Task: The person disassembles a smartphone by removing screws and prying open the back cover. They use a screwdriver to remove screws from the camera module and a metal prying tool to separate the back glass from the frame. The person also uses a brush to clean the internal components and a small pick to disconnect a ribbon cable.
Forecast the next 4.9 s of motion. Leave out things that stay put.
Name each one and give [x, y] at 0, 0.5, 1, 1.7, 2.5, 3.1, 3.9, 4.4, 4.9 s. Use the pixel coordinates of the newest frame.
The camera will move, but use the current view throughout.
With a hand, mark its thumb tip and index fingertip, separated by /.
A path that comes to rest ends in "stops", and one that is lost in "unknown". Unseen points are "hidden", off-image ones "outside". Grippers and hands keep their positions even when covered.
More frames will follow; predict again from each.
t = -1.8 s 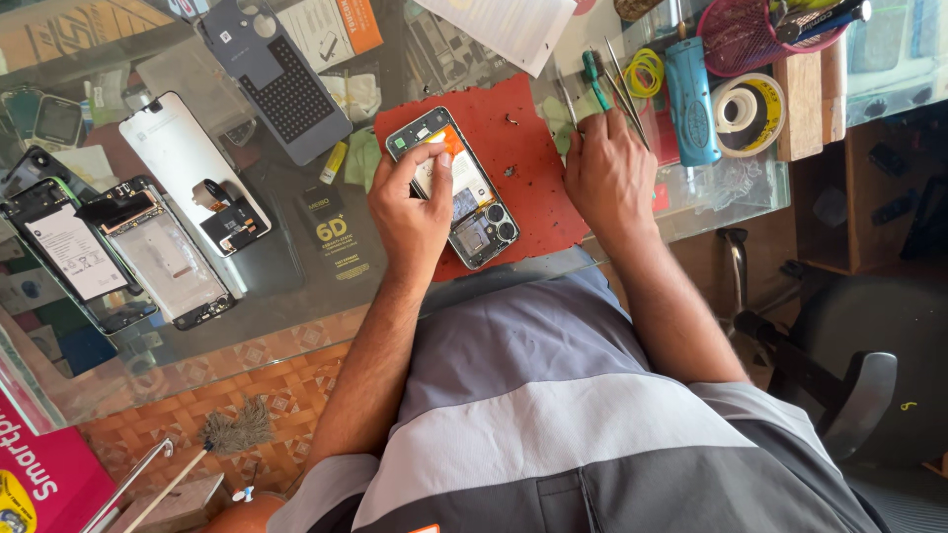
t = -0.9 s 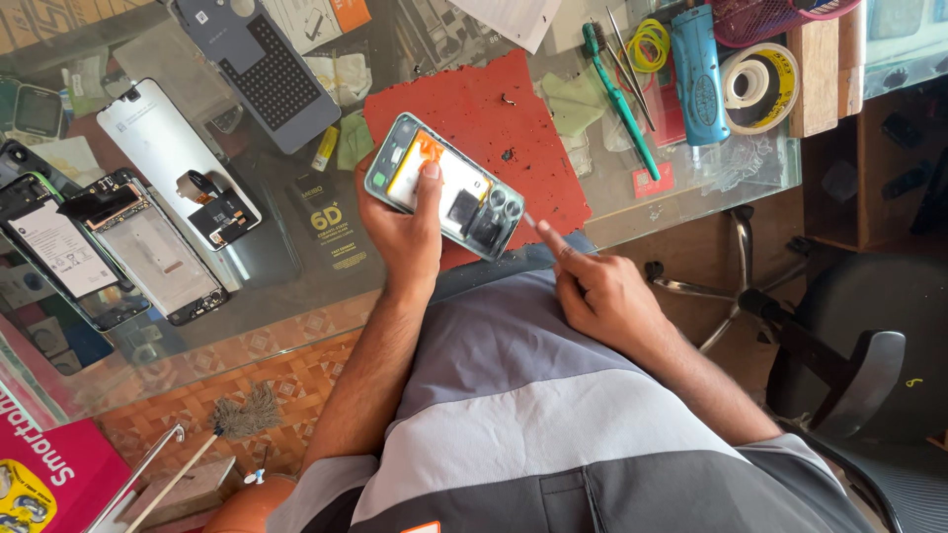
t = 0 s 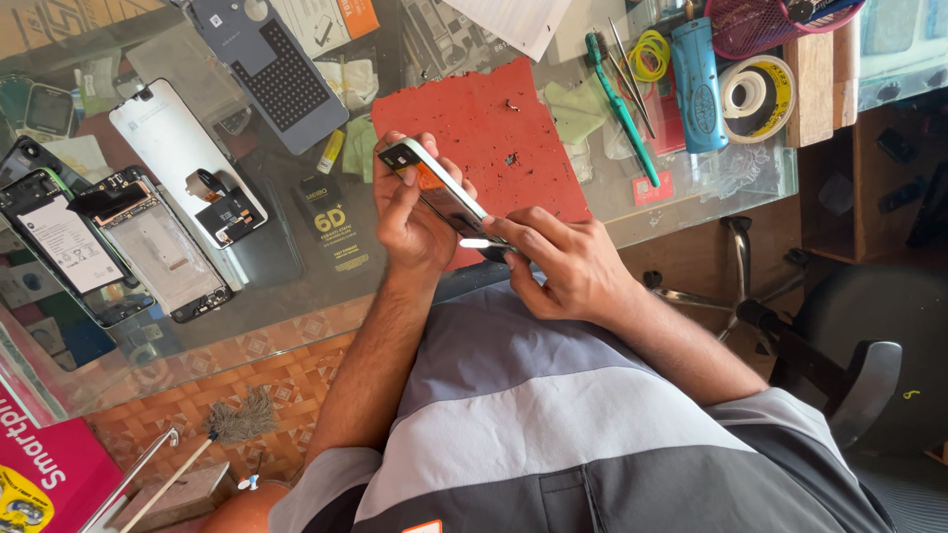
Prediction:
opened smartphone with orange battery tab: [443, 195] [410, 218] [401, 227] [424, 206] [421, 217] [428, 210] [440, 173] [450, 200] [449, 196]
thin metal prying tool: [487, 244] [601, 200] [589, 202] [447, 200] [487, 218] [452, 206] [533, 198] hidden hidden
left hand: [410, 175]/[402, 138] [359, 177]/[392, 136] [381, 166]/[406, 155] [355, 196]/[407, 152] [341, 164]/[392, 165] [360, 170]/[408, 161] [406, 167]/[375, 169] [419, 205]/[390, 183] [416, 196]/[392, 172]
right hand: [515, 255]/[491, 223] [589, 223]/[586, 173] [582, 223]/[579, 178] [423, 274]/[469, 176] [447, 294]/[498, 176] [432, 264]/[461, 179] [551, 246]/[540, 182] [542, 240]/[534, 177] [548, 221]/[530, 162]

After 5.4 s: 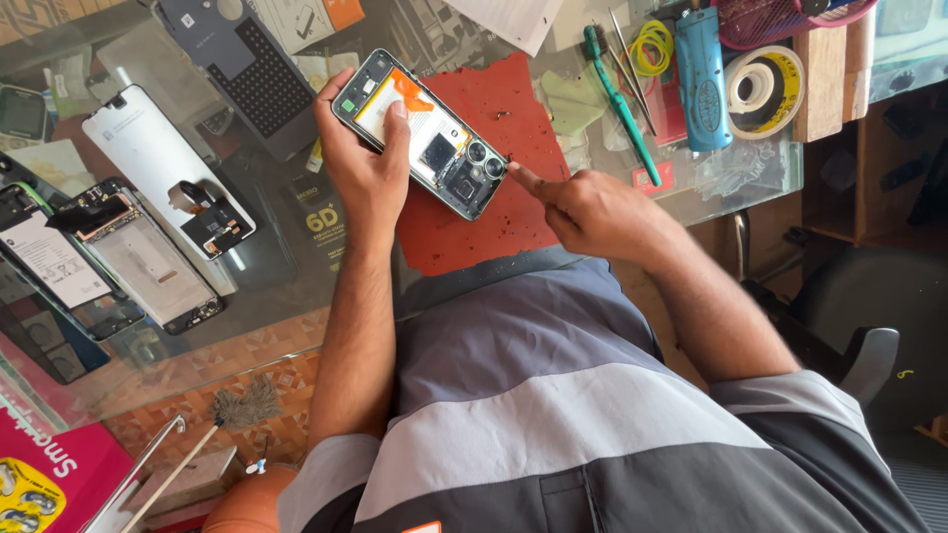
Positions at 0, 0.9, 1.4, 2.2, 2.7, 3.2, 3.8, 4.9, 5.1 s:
left hand: [396, 106]/[353, 74] [402, 95]/[363, 57] [402, 96]/[362, 57] [401, 94]/[362, 56] [400, 99]/[361, 60] stops
right hand: [559, 212]/[513, 168] [543, 215]/[510, 157] [534, 201]/[495, 148] [528, 205]/[495, 144] [531, 202]/[492, 153] [540, 223]/[509, 169] [536, 204]/[500, 168] [525, 208]/[488, 150] [528, 209]/[492, 150]

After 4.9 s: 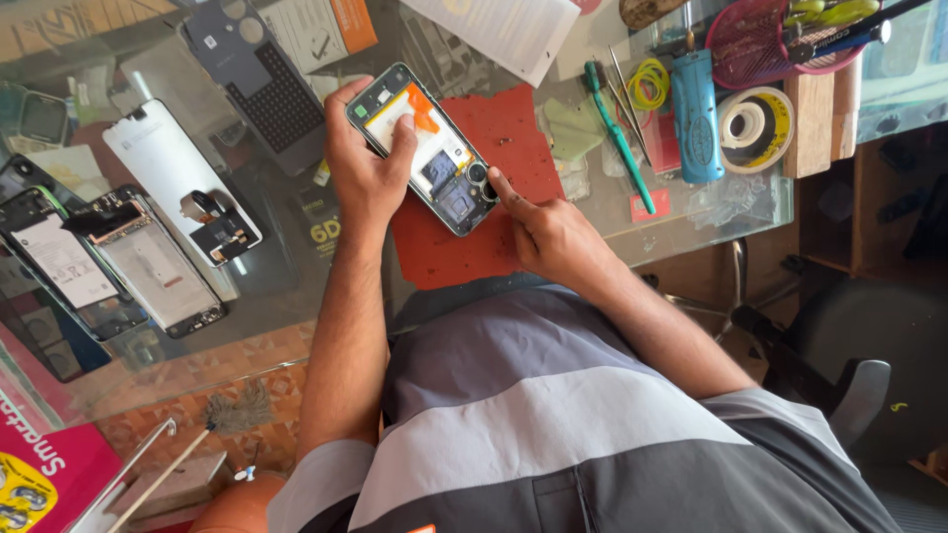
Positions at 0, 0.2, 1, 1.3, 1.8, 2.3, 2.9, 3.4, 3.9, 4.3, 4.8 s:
opened smartphone with orange battery tab: [422, 150] [422, 150] [424, 147] [424, 150] [423, 148] [425, 148] [421, 148] [423, 149] [422, 150] [422, 151] [426, 221]
left hand: [405, 118]/[368, 80] [405, 118]/[368, 80] [405, 114]/[369, 77] [406, 115]/[371, 77] [405, 114]/[369, 76] [405, 115]/[369, 78] [404, 115]/[366, 76] [404, 116]/[368, 78] [405, 118]/[369, 80] [402, 117]/[366, 79] [397, 217]/[349, 212]
right hand: [524, 224]/[491, 167] [527, 225]/[495, 168] [521, 212]/[494, 164] [526, 214]/[489, 164] [530, 215]/[493, 168] [524, 206]/[494, 165] [512, 203]/[485, 168] [515, 205]/[483, 162] [512, 208]/[485, 165] [522, 216]/[487, 171] [540, 250]/[514, 196]

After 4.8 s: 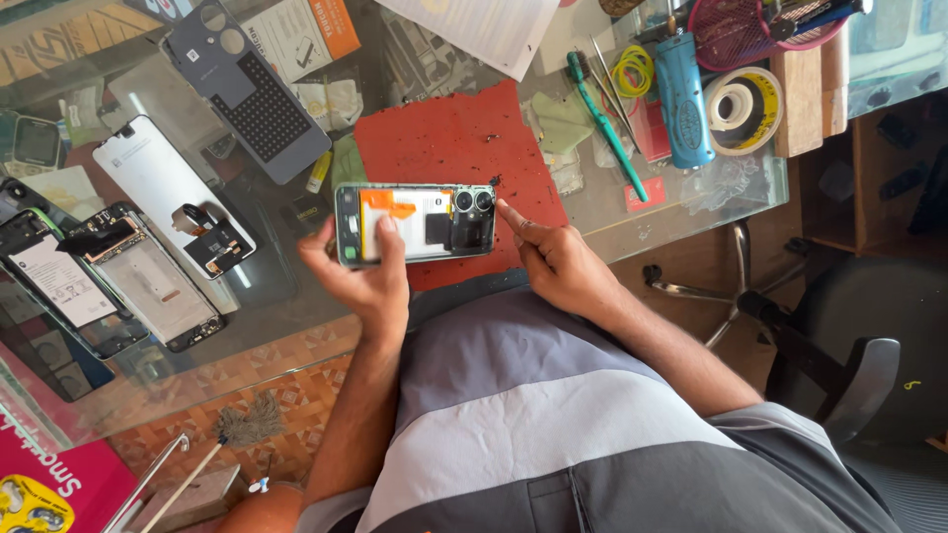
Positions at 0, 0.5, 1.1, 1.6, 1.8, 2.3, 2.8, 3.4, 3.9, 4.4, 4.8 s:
opened smartphone with orange battery tab: [415, 224] [442, 250] [440, 250] [432, 254] stops
left hand: [386, 221]/[337, 219] [423, 267]/[368, 236] [423, 269]/[371, 241] [414, 267]/[363, 238] stops
right hand: [531, 247]/[502, 194] [525, 235]/[506, 189] [527, 236]/[503, 193] [533, 259]/[506, 207] [531, 256]/[501, 201] [530, 259]/[504, 203] [519, 232]/[500, 198] [520, 235]/[497, 197] [524, 224]/[498, 193] [520, 222]/[499, 190] [515, 221]/[494, 187]

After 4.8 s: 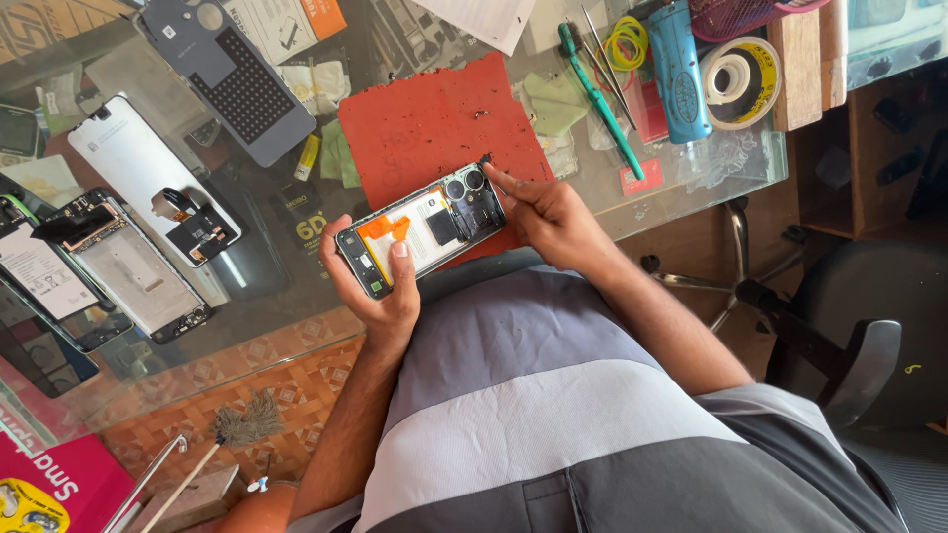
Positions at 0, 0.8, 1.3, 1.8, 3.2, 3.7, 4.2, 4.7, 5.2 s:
opened smartphone with orange battery tab: [421, 231] [418, 229] [422, 230] [420, 231] [433, 180] [435, 174] stops
left hand: [397, 248]/[345, 216] [395, 246]/[343, 216] [399, 248]/[348, 218] [398, 248]/[347, 218] [441, 150]/[375, 116] [430, 142]/[379, 101] stops
right hand: [504, 202]/[482, 167] [512, 214]/[489, 168] [506, 208]/[487, 171] [507, 206]/[488, 168] [530, 233]/[494, 190] [521, 231]/[492, 182] [516, 227]/[486, 172] [524, 226]/[490, 178] [522, 230]/[492, 178]

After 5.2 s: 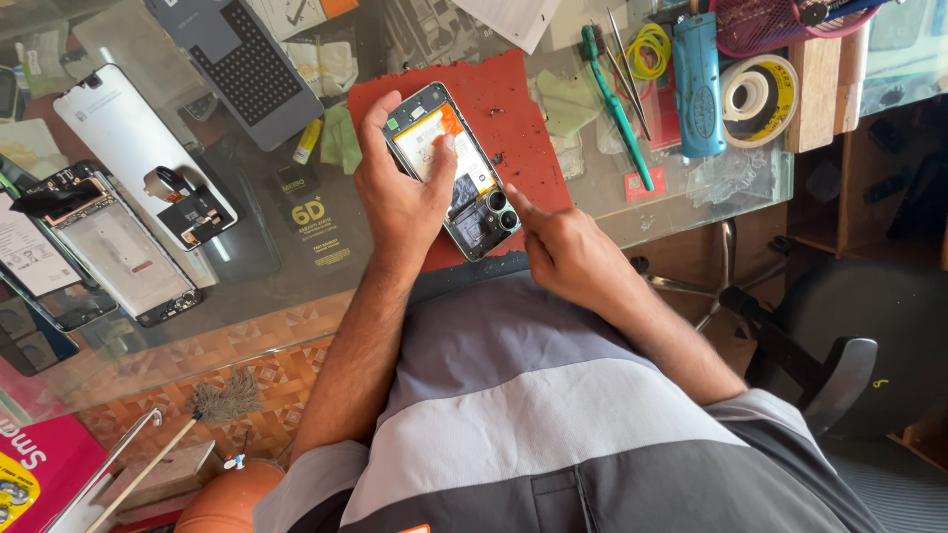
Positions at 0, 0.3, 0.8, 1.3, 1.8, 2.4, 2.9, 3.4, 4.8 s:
right hand: [533, 235]/[505, 180] [534, 227]/[503, 176] [525, 224]/[500, 168] [522, 217]/[495, 161] [520, 215]/[491, 164] [518, 212]/[486, 161] [516, 207]/[480, 155] [509, 200]/[479, 148] [512, 190]/[481, 137]

